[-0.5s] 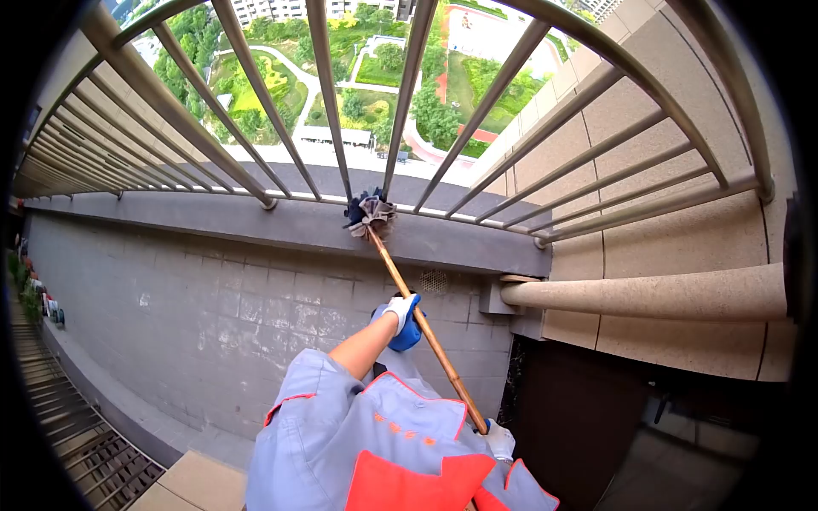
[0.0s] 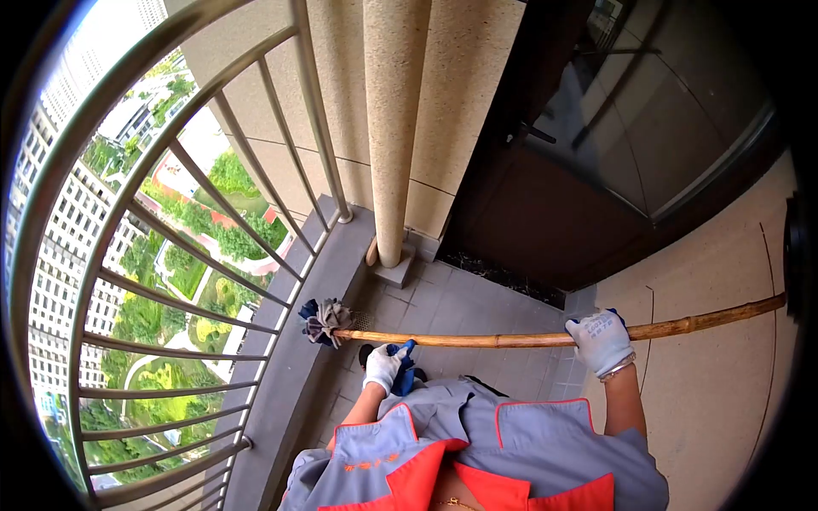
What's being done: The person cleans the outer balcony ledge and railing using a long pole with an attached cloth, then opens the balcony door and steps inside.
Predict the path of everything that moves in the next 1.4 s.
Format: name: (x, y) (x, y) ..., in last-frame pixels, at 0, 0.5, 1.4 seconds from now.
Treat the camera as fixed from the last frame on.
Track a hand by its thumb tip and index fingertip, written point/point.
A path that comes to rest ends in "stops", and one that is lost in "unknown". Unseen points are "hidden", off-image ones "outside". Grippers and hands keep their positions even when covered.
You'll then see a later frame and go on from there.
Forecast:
mop with bamboo handle: (492, 340) (584, 235) (322, 148)
blue cloth: (405, 376) (450, 309) (366, 271)
dark brown door with glass panel: (588, 166) (588, 166) (612, 184)
left hand: (410, 346)/(402, 354) (473, 278)/(466, 270) (375, 246)/(373, 249)
right hand: (580, 339)/(578, 335) (537, 261)/(526, 245) (537, 172)/(542, 162)

